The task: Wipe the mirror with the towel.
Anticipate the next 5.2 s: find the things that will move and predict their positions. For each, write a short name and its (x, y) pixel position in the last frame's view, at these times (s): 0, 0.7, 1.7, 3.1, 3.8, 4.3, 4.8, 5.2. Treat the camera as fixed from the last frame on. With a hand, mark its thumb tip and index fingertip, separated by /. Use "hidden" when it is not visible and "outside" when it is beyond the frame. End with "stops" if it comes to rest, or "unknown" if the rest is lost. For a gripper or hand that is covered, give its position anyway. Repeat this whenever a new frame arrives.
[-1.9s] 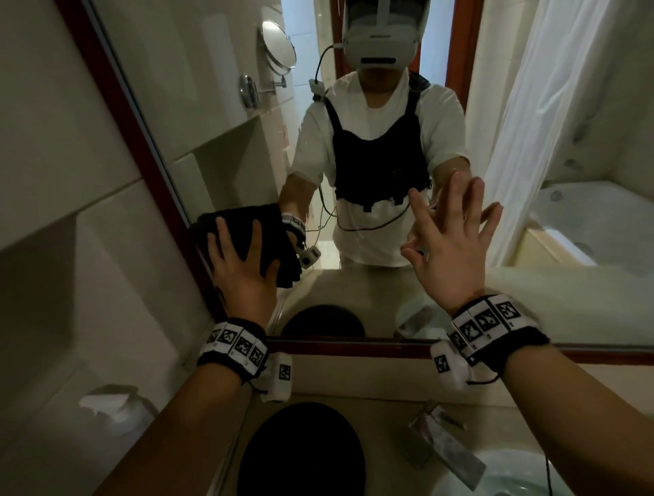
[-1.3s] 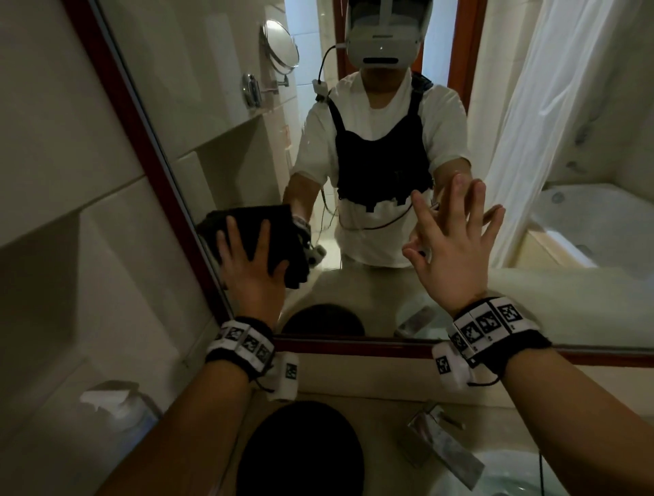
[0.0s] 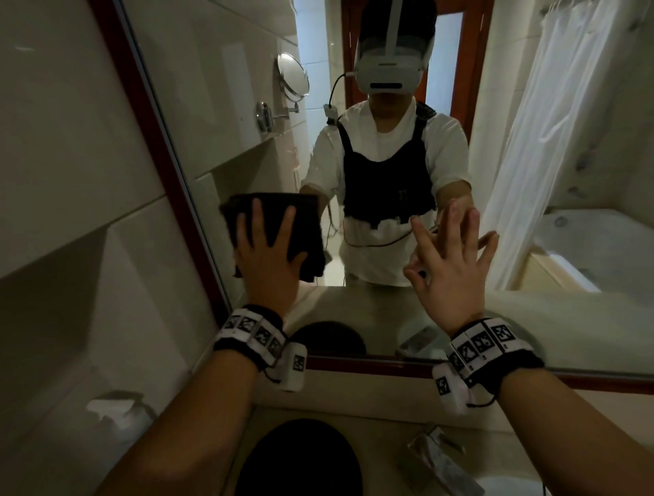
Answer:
black folded towel: (274, 235) (268, 281) (329, 223) (229, 196) (258, 148) (258, 144) (229, 138) (315, 168)
left hand: (303, 255)/(288, 212) (294, 301)/(275, 264) (356, 247)/(351, 196) (266, 220)/(237, 167) (300, 170)/(276, 102) (297, 168)/(274, 96) (270, 159)/(237, 92) (351, 197)/(343, 130)
right hand: (409, 267)/(422, 217) (409, 268)/(419, 221) (464, 218)/(458, 228) (400, 234)/(413, 151) (406, 177)/(428, 78) stops

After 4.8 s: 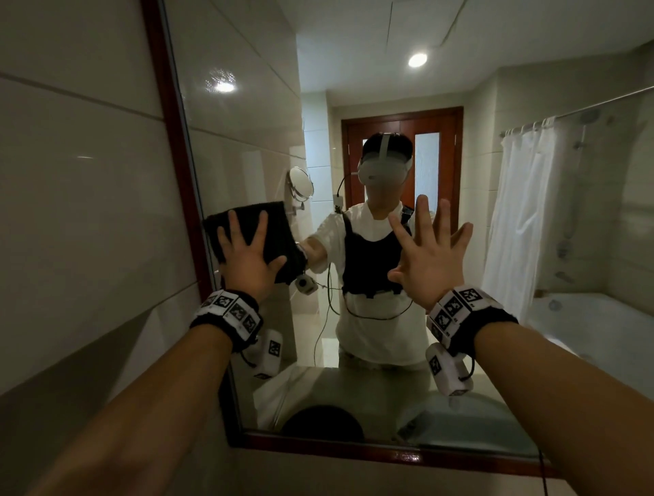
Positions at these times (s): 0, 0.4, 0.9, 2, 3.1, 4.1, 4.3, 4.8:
black folded towel: (253, 242) (316, 265) (310, 216) (258, 201) (234, 158) (315, 135) (311, 123) (250, 127)
left hand: (282, 257)/(262, 213) (345, 287)/(337, 239) (339, 237)/(333, 182) (287, 219)/(272, 165) (260, 175)/(240, 120) (342, 165)/(343, 100) (339, 148)/(337, 83) (280, 145)/(260, 86)
right hand: (384, 274)/(397, 210) (384, 273)/(396, 212) (384, 235)/(391, 178) (370, 228)/(381, 161) (366, 172)/(380, 107) stops

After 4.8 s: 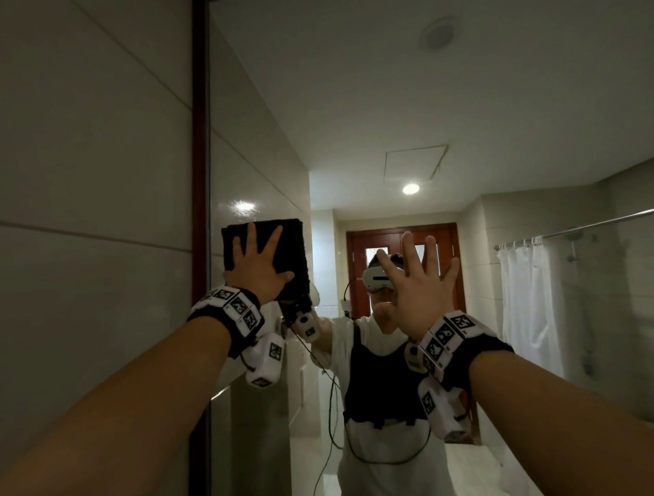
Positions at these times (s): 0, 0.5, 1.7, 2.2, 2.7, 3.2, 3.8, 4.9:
black folded towel: (267, 259) (260, 266) (247, 211) (297, 246) (300, 214) (315, 243) (245, 204) (251, 209)
left hand: (292, 274)/(279, 226) (278, 290)/(277, 249) (273, 234)/(264, 192) (320, 272)/(321, 226) (324, 239)/(323, 194) (334, 274)/(340, 226) (267, 228)/(262, 186) (272, 233)/(268, 190)
right hand: (371, 301)/(381, 247) (372, 293)/(380, 252) (355, 261)/(363, 209) (355, 263)/(364, 210) (355, 261)/(364, 209) (353, 262)/(364, 209) (355, 262)/(364, 209) (308, 248)/(319, 198)

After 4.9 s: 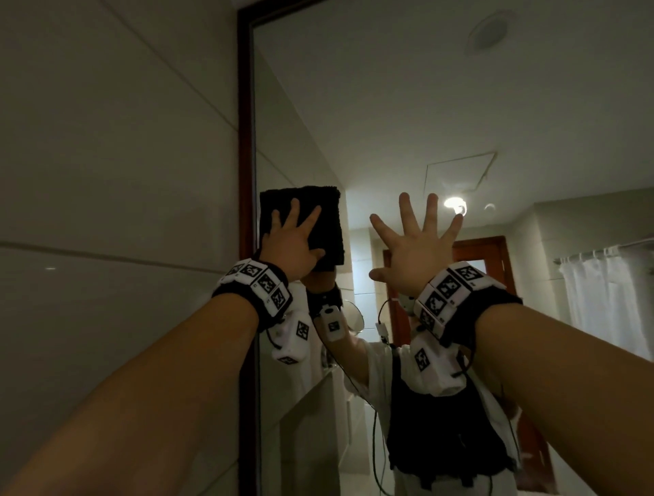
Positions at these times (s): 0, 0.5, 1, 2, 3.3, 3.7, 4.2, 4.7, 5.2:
black folded towel: (300, 227) (273, 224) (254, 244) (254, 283) (253, 330) (252, 303) (254, 448) (255, 372) (254, 389)
left hand: (323, 252)/(317, 206) (275, 250)/(281, 205) (262, 265)/(262, 239) (262, 309)/(261, 267) (265, 352)/(264, 312) (268, 328)/(263, 287) (267, 492)/(266, 435) (267, 400)/(267, 356) (271, 422)/(264, 374)
right hand: (365, 268)/(375, 211) (366, 267)/(377, 212) (366, 268)/(377, 213) (334, 349)/(329, 292) (345, 407)/(328, 345) (346, 407)/(327, 347) (348, 434)/(329, 391) (351, 457)/(328, 402) (349, 460)/(326, 400)

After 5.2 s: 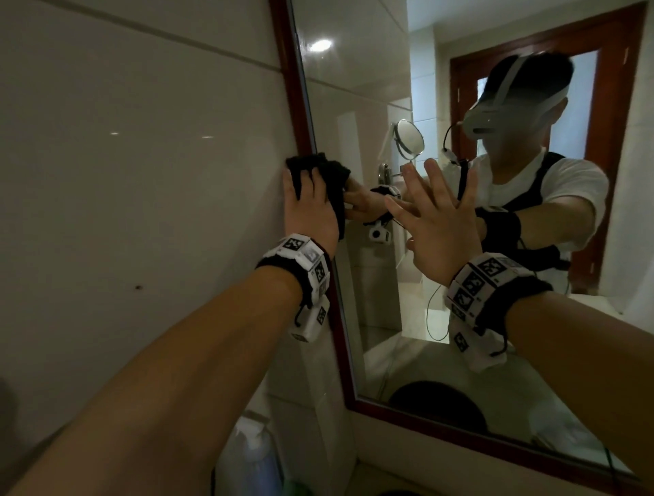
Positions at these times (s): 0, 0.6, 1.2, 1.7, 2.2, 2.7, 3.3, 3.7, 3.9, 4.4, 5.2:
black folded towel: (318, 192) (332, 263) (329, 253) (342, 326) (340, 318) (357, 389) (383, 414) (417, 429) (418, 428) (414, 429) (411, 416)
left hand: (337, 218)/(325, 180) (346, 293)/(339, 253) (345, 285)/(334, 245) (347, 353)/(346, 318) (347, 343)/(345, 309) (365, 410)/(359, 382) (388, 441)/(381, 407) (422, 461)/(422, 420) (414, 448)/(418, 415) (398, 446)/(408, 413) (370, 431)/(377, 410)
right hand: (411, 243)/(389, 195) (415, 244)/(389, 200) (410, 247)/(387, 205) (422, 318)/(399, 283) (429, 336)/(401, 298) (430, 391)/(407, 349) (450, 476)/(425, 430) (448, 470)/(447, 437) (432, 445)/(443, 420) (425, 430)/(428, 439) (416, 451)/(404, 423)

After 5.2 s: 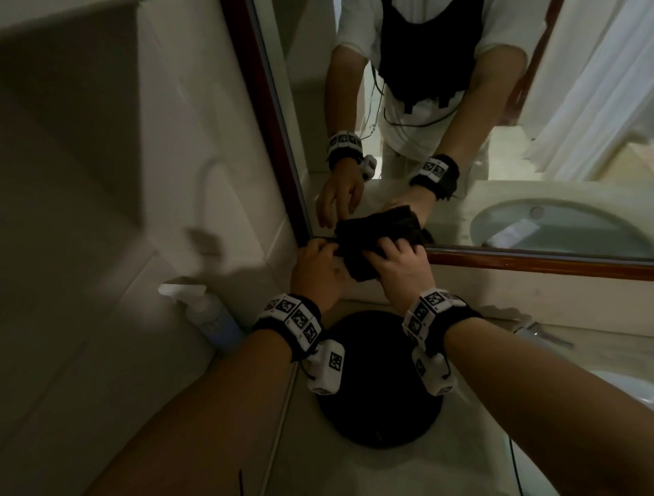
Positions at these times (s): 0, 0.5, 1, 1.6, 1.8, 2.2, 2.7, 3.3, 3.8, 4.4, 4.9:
black folded towel: (376, 246) (474, 254) (416, 250) (520, 261) (499, 259) (435, 253) (547, 263) (623, 260) (590, 257) (582, 261) (520, 256)
left hand: (333, 269)/(338, 248) (343, 258)/(344, 262) (342, 262)/(340, 265) (349, 246)/(346, 249) (351, 255)/(349, 259) (341, 283)/(347, 275) (396, 256)/(391, 243) (459, 261)/(446, 251) (442, 283)/(440, 270) (446, 262)/(444, 258) (436, 281)/(442, 275)
right hand: (383, 277)/(369, 255) (461, 274)/(468, 263) (398, 258)/(404, 263) (505, 268)/(505, 262) (482, 260)/(482, 261) (418, 262)/(422, 263) (533, 265)/(531, 262) (608, 264)/(604, 259) (564, 262)/(569, 265) (564, 268)/(565, 264) (502, 264)/(501, 262)

